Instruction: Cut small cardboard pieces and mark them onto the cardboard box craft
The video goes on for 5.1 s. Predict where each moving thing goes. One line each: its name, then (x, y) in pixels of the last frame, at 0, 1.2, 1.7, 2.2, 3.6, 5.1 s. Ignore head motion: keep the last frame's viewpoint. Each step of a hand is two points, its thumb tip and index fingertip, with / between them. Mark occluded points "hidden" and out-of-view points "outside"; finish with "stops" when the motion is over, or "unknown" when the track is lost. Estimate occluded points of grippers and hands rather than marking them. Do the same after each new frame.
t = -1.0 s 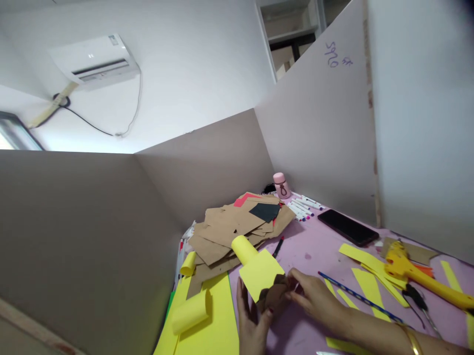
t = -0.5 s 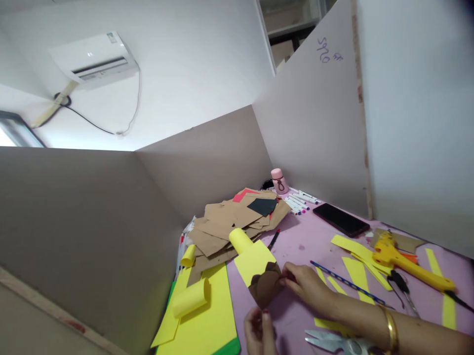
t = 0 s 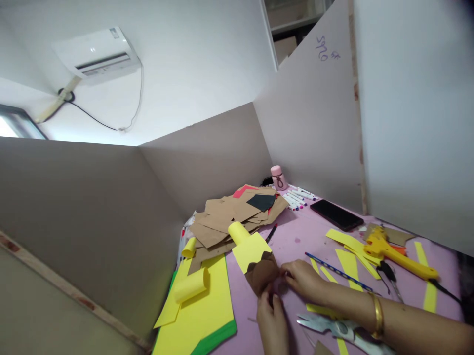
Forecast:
white-handled scissors: (342, 330) (350, 323) outside outside outside outside
right hand: (280, 282)/(279, 275) (372, 349)/(359, 329) unknown

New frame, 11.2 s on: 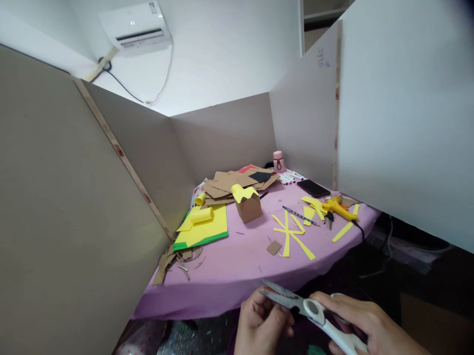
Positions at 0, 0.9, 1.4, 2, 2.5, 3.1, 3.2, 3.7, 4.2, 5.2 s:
left hand: (291, 301)/(288, 310) (293, 305)/(292, 318) (294, 304)/(292, 316) (293, 304)/(291, 319) (293, 311)/(291, 323) (294, 303)/(292, 314) (295, 307)/(292, 319) (294, 309)/(289, 322) (291, 315)/(289, 323) (293, 311)/(291, 323)
right hand: (336, 342)/(303, 303) (338, 344)/(304, 308) (339, 346)/(304, 308) (339, 346)/(307, 313) (341, 344)/(307, 310) (336, 344)/(304, 306) (336, 345)/(303, 307) (334, 346)/(306, 314) (337, 347)/(307, 313) (340, 343)/(309, 316)

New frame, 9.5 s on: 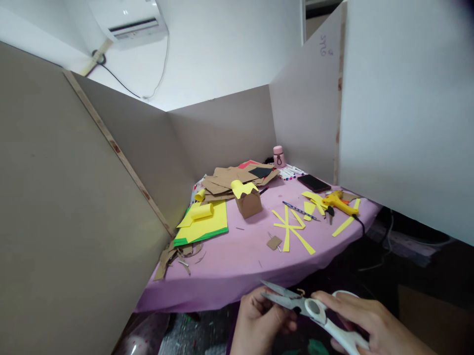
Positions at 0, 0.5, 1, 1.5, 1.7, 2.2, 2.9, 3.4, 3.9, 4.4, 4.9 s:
white-handled scissors: (315, 311) (315, 312) (314, 311) (314, 310) (314, 311) (314, 312) (313, 312) (313, 312) (314, 311) (314, 287) (315, 281)
left hand: (295, 301)/(291, 311) (295, 305)/(290, 313) (294, 308)/(289, 313) (293, 306)/(290, 313) (290, 307)/(289, 313) (286, 312)/(287, 315) (284, 314)/(285, 319) (287, 314)/(288, 319) (284, 294)/(282, 305) (298, 296)/(293, 307) (300, 300)/(299, 306)
right hand: (335, 336)/(305, 301) (336, 339)/(304, 306) (338, 337)/(305, 303) (337, 334)/(305, 301) (334, 334)/(304, 304) (337, 335)/(305, 304) (336, 337)/(305, 305) (336, 335)/(305, 305) (336, 337)/(305, 303) (308, 304)/(293, 271) (300, 307)/(295, 281)

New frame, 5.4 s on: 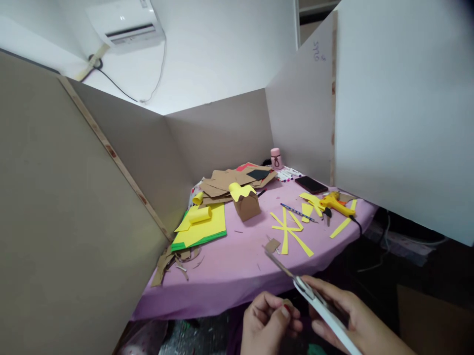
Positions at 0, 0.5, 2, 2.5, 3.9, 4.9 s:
white-handled scissors: (311, 296) (311, 312) (314, 305) (315, 313) (316, 317) (321, 311)
left hand: (291, 304)/(286, 312) (290, 304)/(285, 309) (289, 303)/(284, 313) (293, 308)/(290, 318) (295, 308)/(293, 323) (296, 318)/(291, 325)
right hand: (313, 325)/(293, 284) (336, 342)/(300, 304) (334, 341)/(302, 305) (344, 341)/(307, 306) (336, 349)/(307, 314) (334, 345)/(310, 315)

